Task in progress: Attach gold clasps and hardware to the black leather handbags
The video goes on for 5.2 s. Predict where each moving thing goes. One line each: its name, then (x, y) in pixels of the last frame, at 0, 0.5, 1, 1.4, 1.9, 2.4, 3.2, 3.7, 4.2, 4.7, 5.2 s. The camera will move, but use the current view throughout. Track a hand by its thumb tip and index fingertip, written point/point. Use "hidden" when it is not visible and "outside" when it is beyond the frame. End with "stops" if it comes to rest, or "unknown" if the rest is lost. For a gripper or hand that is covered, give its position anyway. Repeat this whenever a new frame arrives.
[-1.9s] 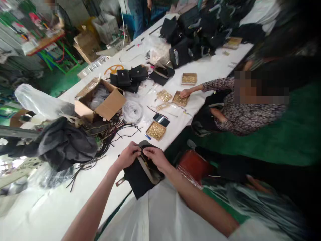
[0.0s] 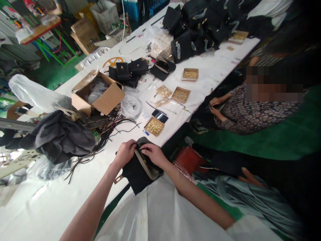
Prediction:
black leather handbag with tan lining: (142, 168) (142, 167) (143, 166) (142, 165) (143, 163) (143, 158) (143, 158) (142, 159) (142, 161) (140, 160) (139, 160)
left hand: (135, 145)/(138, 145) (138, 143)/(141, 142) (139, 143)/(143, 143) (138, 144)/(143, 143) (139, 144)/(144, 143) (138, 150)/(144, 148) (138, 152)/(146, 148) (136, 154)/(146, 150) (134, 153)/(143, 150) (132, 151)/(141, 149) (133, 148)/(140, 145)
right hand: (143, 152)/(140, 149) (144, 147)/(143, 146) (145, 145)/(144, 144) (144, 145)/(144, 146) (146, 145)/(145, 145) (145, 148)/(145, 146) (145, 149)/(145, 145) (143, 150)/(143, 142) (143, 150)/(145, 143) (140, 147)/(142, 141) (142, 145)/(142, 147)

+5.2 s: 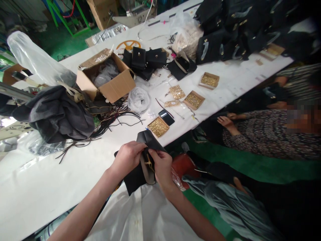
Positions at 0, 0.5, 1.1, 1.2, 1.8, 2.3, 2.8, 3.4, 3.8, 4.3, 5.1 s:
black leather handbag with tan lining: (143, 165) (138, 167) (136, 168) (137, 168) (138, 168) (139, 169) (139, 169) (138, 171) (138, 171) (145, 164) (150, 153)
left hand: (140, 150)/(148, 149) (138, 147)/(143, 148) (136, 147)/(142, 149) (136, 148)/(142, 150) (134, 149)/(139, 151) (137, 147)/(141, 148) (138, 145)/(141, 146) (137, 147)/(139, 147) (135, 148)/(138, 147) (139, 147)/(137, 147) (145, 140)/(143, 142)
right hand: (149, 149)/(149, 150) (144, 153)/(143, 144) (143, 150)/(141, 145) (144, 150)/(141, 145) (140, 146)/(141, 145) (142, 146)/(142, 146) (144, 147)/(144, 143) (145, 149)/(142, 146) (142, 149)/(139, 145) (144, 147)/(139, 143) (146, 141)/(143, 137)

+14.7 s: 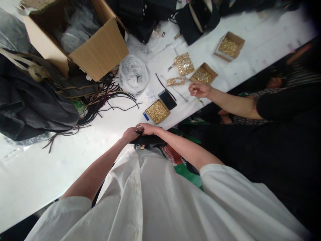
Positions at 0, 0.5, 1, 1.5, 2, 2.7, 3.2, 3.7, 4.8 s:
left hand: (138, 133)/(138, 132) (138, 134)/(137, 135) (136, 135)/(136, 135) (137, 136)/(135, 138) stops
right hand: (142, 137)/(136, 129) (142, 137)/(137, 130) (138, 131)/(139, 129) (138, 136)/(139, 135) (136, 138)/(138, 136) (136, 138)/(137, 137) (137, 138)/(137, 136) stops

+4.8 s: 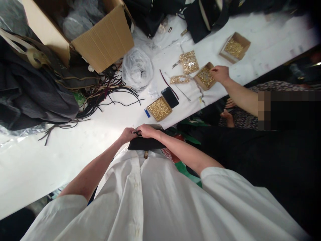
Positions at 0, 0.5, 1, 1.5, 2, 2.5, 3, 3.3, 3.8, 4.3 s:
black leather handbag with tan lining: (147, 141) (147, 142) (146, 143) (145, 145) (146, 147) (148, 145) (152, 138) (152, 137) (151, 135) (152, 142)
small gold rivet: hidden hidden hidden hidden hidden hidden hidden hidden (154, 106) (143, 133)
right hand: (139, 133)/(138, 133) (139, 134)/(140, 133) (138, 134)/(140, 132) (138, 134)/(138, 134) (139, 135)/(141, 134) (141, 135)/(141, 135) (160, 111)/(163, 110) (160, 110)/(163, 111) (157, 107)/(156, 109) (144, 132)/(143, 132)

